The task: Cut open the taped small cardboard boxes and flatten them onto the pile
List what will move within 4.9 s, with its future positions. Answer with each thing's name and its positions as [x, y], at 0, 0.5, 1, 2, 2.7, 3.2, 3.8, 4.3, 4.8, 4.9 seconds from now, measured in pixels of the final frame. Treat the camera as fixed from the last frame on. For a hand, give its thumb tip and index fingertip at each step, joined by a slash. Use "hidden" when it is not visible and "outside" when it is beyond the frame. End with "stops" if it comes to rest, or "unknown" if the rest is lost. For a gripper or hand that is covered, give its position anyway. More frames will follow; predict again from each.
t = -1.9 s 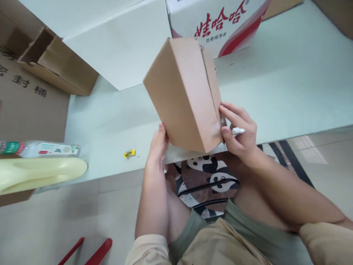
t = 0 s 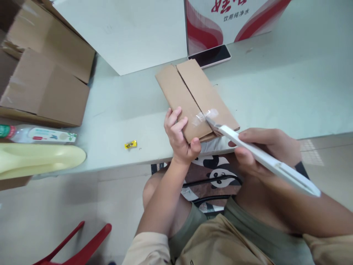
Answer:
white utility knife: [265, 158] [251, 156] [244, 158] [251, 159] [253, 162] [247, 158] [268, 161] [259, 156] [253, 162] [254, 162]
left hand: [197, 140]/[188, 122] [200, 140]/[188, 120] [198, 138]/[190, 120] [198, 139]/[190, 120] [197, 139]/[190, 120] [197, 139]/[190, 120] [196, 138]/[189, 119] [195, 137]/[188, 118] [202, 141]/[187, 118] [205, 141]/[187, 118]
right hand: [228, 147]/[233, 141] [219, 142]/[222, 139] [219, 136]/[216, 141] [222, 135]/[221, 141] [227, 140]/[224, 146] [223, 134]/[221, 140] [238, 140]/[233, 144] [231, 134]/[227, 138] [229, 147]/[223, 147] [230, 148]/[223, 148]

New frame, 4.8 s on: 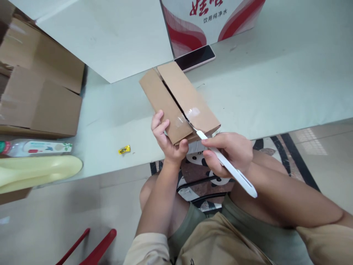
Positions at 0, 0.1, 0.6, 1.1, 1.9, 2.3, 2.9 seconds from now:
small brown cardboard box: [178, 103] [179, 103] [177, 103] [177, 102] [157, 95] [155, 100] [160, 102]
white utility knife: [226, 162] [227, 162] [245, 133] [234, 129] [230, 124] [228, 115] [211, 114]
left hand: [185, 144]/[170, 122] [188, 143]/[170, 122] [184, 142]/[166, 124] [182, 142]/[165, 124] [132, 125]/[124, 124] [129, 124]/[123, 124] [117, 125]/[126, 117]
right hand: [205, 149]/[200, 149] [205, 150]/[200, 150] [222, 129]/[234, 110] [218, 127]/[220, 113] [216, 121]/[218, 109] [215, 108]/[213, 101] [189, 127]/[205, 106]

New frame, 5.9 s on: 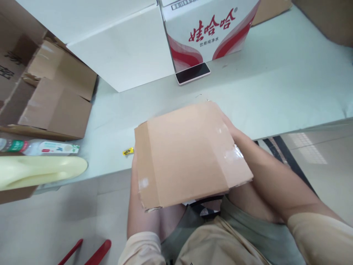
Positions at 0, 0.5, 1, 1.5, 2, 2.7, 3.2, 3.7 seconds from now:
small brown cardboard box: [188, 155] [176, 136] [165, 118] [180, 115] [193, 113] [200, 119] [229, 72] [267, 11]
white utility knife: hidden hidden [235, 103] [229, 106] [234, 106] [267, 126] hidden hidden

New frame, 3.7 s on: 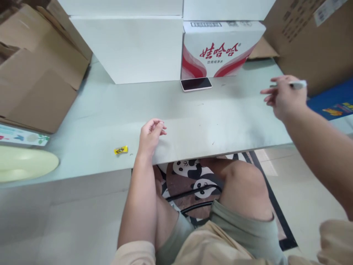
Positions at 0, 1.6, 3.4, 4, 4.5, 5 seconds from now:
white utility knife: hidden [175, 128] [163, 67] [205, 126] [228, 129] [222, 136]
small brown cardboard box: [33, 92] [33, 92] [137, 64] [184, 134] [178, 129] [172, 137]

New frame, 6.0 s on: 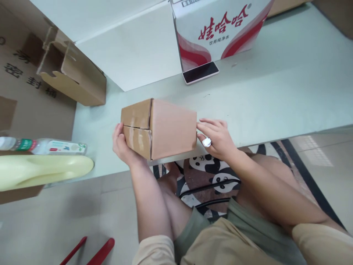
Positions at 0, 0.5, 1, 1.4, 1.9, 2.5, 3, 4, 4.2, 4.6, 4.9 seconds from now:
white utility knife: [206, 141] [226, 156] [229, 139] [218, 142] [233, 135] [246, 132] [281, 123] [286, 155] [282, 156] [270, 153] [263, 148]
small brown cardboard box: [159, 129] [179, 106] [188, 111] [183, 115] [193, 119] [200, 123] [205, 120] [206, 112] stops
left hand: [120, 133]/[123, 121] [166, 122]/[175, 122] unknown
right hand: [198, 133]/[192, 127] [211, 147]/[200, 131] [213, 135]/[201, 123] [207, 141]/[193, 129] [222, 134]/[206, 127] [237, 127]/[214, 127] [282, 112]/[246, 119] [273, 155]/[254, 144] [264, 150]/[250, 144] [252, 147]/[239, 140] [248, 143]/[238, 135]

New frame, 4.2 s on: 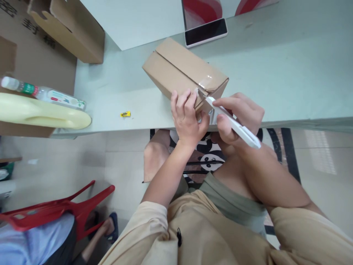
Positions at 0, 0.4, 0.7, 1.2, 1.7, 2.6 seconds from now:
white utility knife: [234, 122] [228, 121] [225, 117] [251, 84] [219, 98] [212, 98]
small brown cardboard box: [185, 76] [184, 76] [183, 72] [178, 81] [163, 100] [168, 102]
left hand: [206, 110]/[195, 94] [204, 110]/[195, 94] [204, 112]/[195, 95] [193, 120]/[187, 104] [173, 143]/[145, 120] [157, 138]/[149, 126]
right hand: [218, 114]/[210, 109] [213, 112]/[206, 106] [212, 110]/[206, 101] [235, 89]/[240, 77] [207, 90]/[207, 89] [193, 123]/[198, 88]

